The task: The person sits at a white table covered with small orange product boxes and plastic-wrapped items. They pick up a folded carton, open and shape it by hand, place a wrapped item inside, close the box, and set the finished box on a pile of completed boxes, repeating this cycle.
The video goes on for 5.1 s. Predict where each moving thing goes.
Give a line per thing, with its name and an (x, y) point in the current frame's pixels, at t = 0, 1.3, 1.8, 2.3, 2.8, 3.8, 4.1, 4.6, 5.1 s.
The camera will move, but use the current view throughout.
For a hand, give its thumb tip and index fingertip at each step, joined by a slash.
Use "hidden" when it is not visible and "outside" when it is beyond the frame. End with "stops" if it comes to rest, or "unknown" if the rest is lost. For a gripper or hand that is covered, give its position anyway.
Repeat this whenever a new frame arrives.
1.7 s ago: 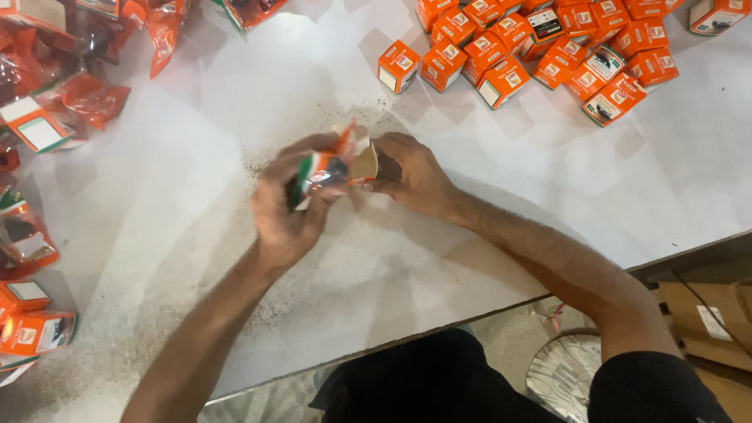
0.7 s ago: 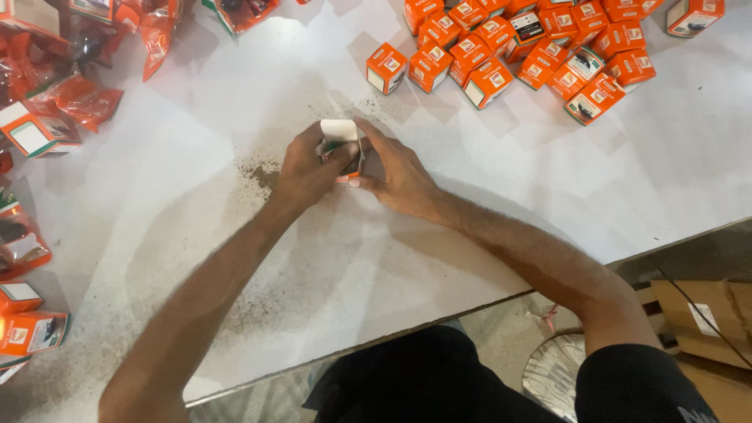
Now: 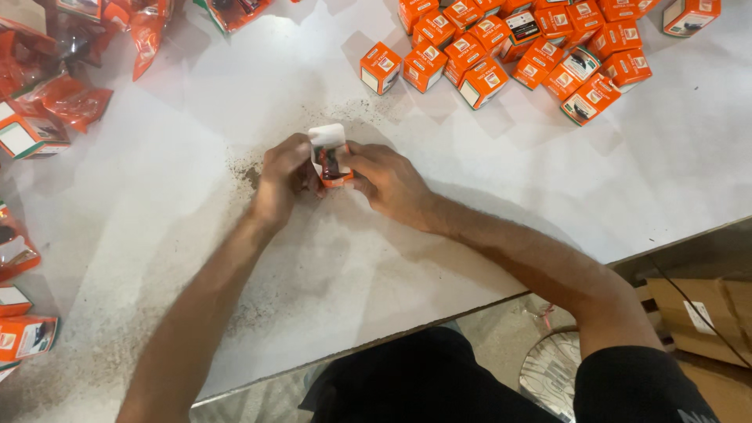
small orange carton: (333, 161) (348, 168) (344, 163) (368, 108) (395, 47) stops
small orange carton: hidden hidden hidden hidden hidden outside (196, 21) stops
small orange carton: hidden hidden hidden hidden hidden hidden outside outside (93, 48)
left hand: (312, 149)/(325, 150) (340, 183)/(339, 174) (342, 191)/(339, 176) (92, 292)/(55, 280) outside outside outside outside outside
right hand: (352, 183)/(341, 157) (353, 184)/(355, 148) (350, 186)/(346, 168) (402, 71)/(399, 30) (301, 199)/(281, 162) (300, 197)/(276, 165) (300, 199)/(277, 165) (300, 198)/(278, 163) (292, 197)/(273, 163)

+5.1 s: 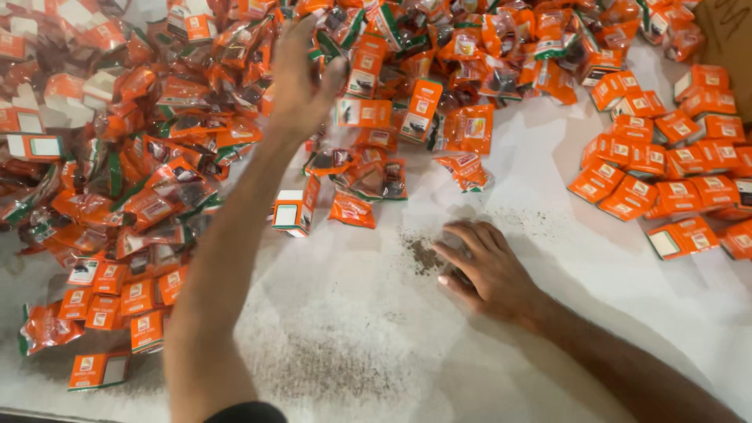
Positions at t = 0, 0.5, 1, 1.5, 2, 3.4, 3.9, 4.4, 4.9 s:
small orange carton: (289, 211) (289, 211) (333, 271) (500, 263) (478, 275) (478, 270) (492, 280) stops
item in orange plastic wrapper: (351, 210) (351, 210) (351, 210) (351, 210) (374, 225) (475, 270) hidden hidden hidden
small orange carton: (309, 197) (321, 206) (401, 353) (401, 353) (401, 353) (401, 353) (401, 353) hidden hidden
left hand: (341, 69)/(313, 27) (301, 170)/(297, 156) (341, 273)/(316, 249) (422, 267)/(435, 222) (380, 231)/(377, 210) (462, 274)/(472, 266) (477, 275)/(493, 259) (473, 290)/(485, 281) (474, 300)/(482, 279)
right hand: (441, 281)/(436, 245) (438, 273)/(436, 237) (429, 296)/(428, 258) (485, 283)/(493, 239) (473, 297)/(481, 259) (483, 300)/(490, 271) (479, 297)/(496, 265) (481, 295)/(491, 265) (486, 293)/(495, 268)

